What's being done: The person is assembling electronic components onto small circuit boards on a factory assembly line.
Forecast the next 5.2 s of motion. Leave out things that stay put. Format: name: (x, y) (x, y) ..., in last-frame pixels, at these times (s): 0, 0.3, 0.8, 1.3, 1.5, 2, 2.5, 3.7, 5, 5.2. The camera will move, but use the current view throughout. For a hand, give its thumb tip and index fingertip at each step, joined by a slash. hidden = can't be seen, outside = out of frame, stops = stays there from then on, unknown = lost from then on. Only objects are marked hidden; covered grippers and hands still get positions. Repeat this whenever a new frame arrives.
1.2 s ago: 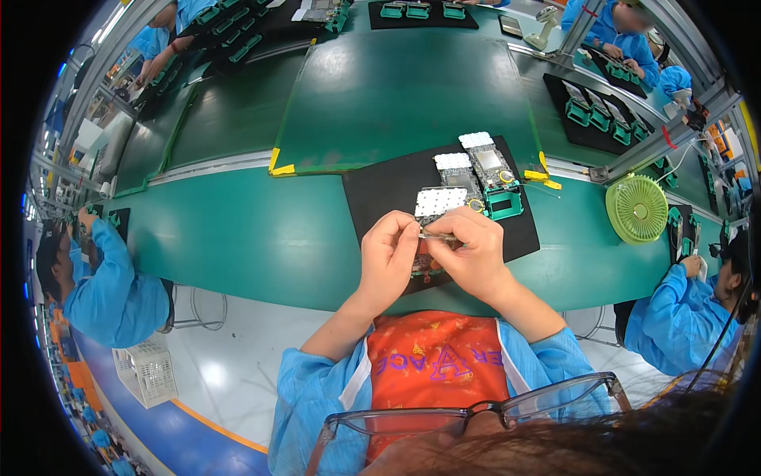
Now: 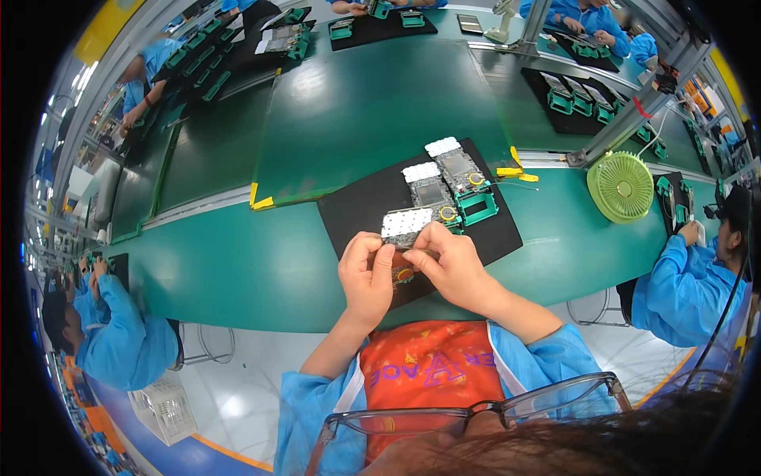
circuit board with white keypad and green frame: (405, 244) (366, 236) (347, 220) stops
circuit board with white keypad and green frame: (432, 198) (432, 198) (413, 211) (415, 221) (411, 228) (423, 218) (423, 215) (427, 206) (417, 177) (417, 177)
circuit board with white keypad and green frame: (463, 180) (463, 180) (463, 180) (463, 180) (463, 180) (463, 180) (463, 180) (463, 180) (450, 190) (452, 190)
metal tweezers: (426, 251) (479, 206) (487, 225) (449, 229) (472, 196) (435, 228) (436, 224) (444, 227) (475, 216) (487, 220)
left hand: (389, 246)/(383, 253) (346, 229)/(332, 211) (404, 218)/(381, 192) (395, 234)/(393, 207) (391, 238)/(392, 218) (409, 236)/(411, 226) (411, 234)/(414, 227) (411, 222)/(412, 227) (430, 200)/(425, 187) (428, 204)/(428, 194)
right hand: (411, 254)/(424, 250) (478, 214)/(484, 213) (492, 233)/(497, 233) (437, 234)/(439, 233) (452, 203)/(454, 201) (422, 230)/(425, 227) (424, 227)/(428, 223) (436, 230)/(448, 224) (463, 219)/(473, 209) (476, 222)/(487, 229)

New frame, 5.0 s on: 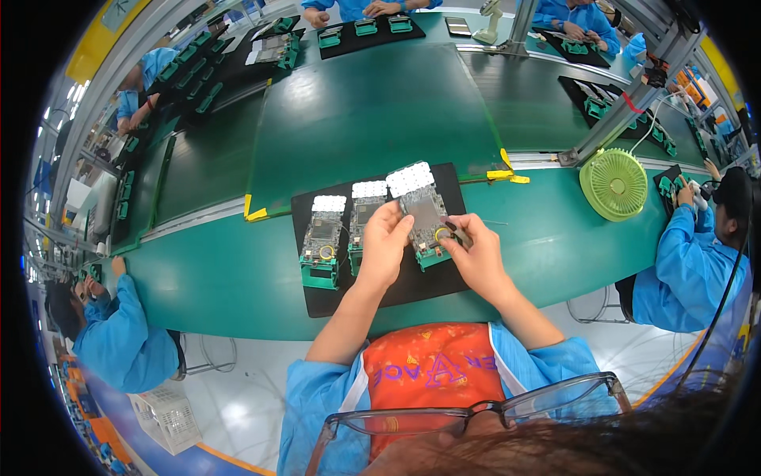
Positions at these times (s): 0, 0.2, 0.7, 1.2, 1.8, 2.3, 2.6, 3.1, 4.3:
circuit board with white keypad and green frame: (322, 239) (322, 239) (322, 239) (322, 239) (322, 239) (322, 239) (322, 239) (322, 239) (441, 158)
circuit board with white keypad and green frame: (364, 217) (364, 217) (364, 217) (364, 217) (364, 217) (364, 217) (364, 217) (364, 217) (489, 127)
circuit board with white keypad and green frame: (423, 217) (422, 220) (434, 248) (444, 245) (446, 246) (452, 246) (463, 245) (427, 230) (503, 118)
metal tweezers: (458, 234) (471, 238) (507, 214) (452, 244) (452, 247) (472, 252) (484, 254) (488, 240) (500, 181)
black rectangular tray: (383, 239) (383, 239) (383, 239) (383, 239) (383, 239) (383, 239) (383, 239) (383, 239) (469, 148)
left hand: (409, 218)/(403, 203) (405, 224)/(405, 213) (417, 250)/(419, 233) (425, 252)/(426, 243) (424, 250)/(424, 244) (432, 249)/(432, 246) (452, 247)/(445, 252) (410, 238)/(395, 213) (445, 240)/(451, 236)
right hand: (444, 238)/(455, 227) (459, 241)/(471, 247) (479, 223)/(477, 225) (439, 247)/(442, 243) (440, 249)/(448, 241) (457, 254)/(470, 248) (465, 256)/(479, 251) (477, 243)/(490, 239) (485, 194)/(479, 185)

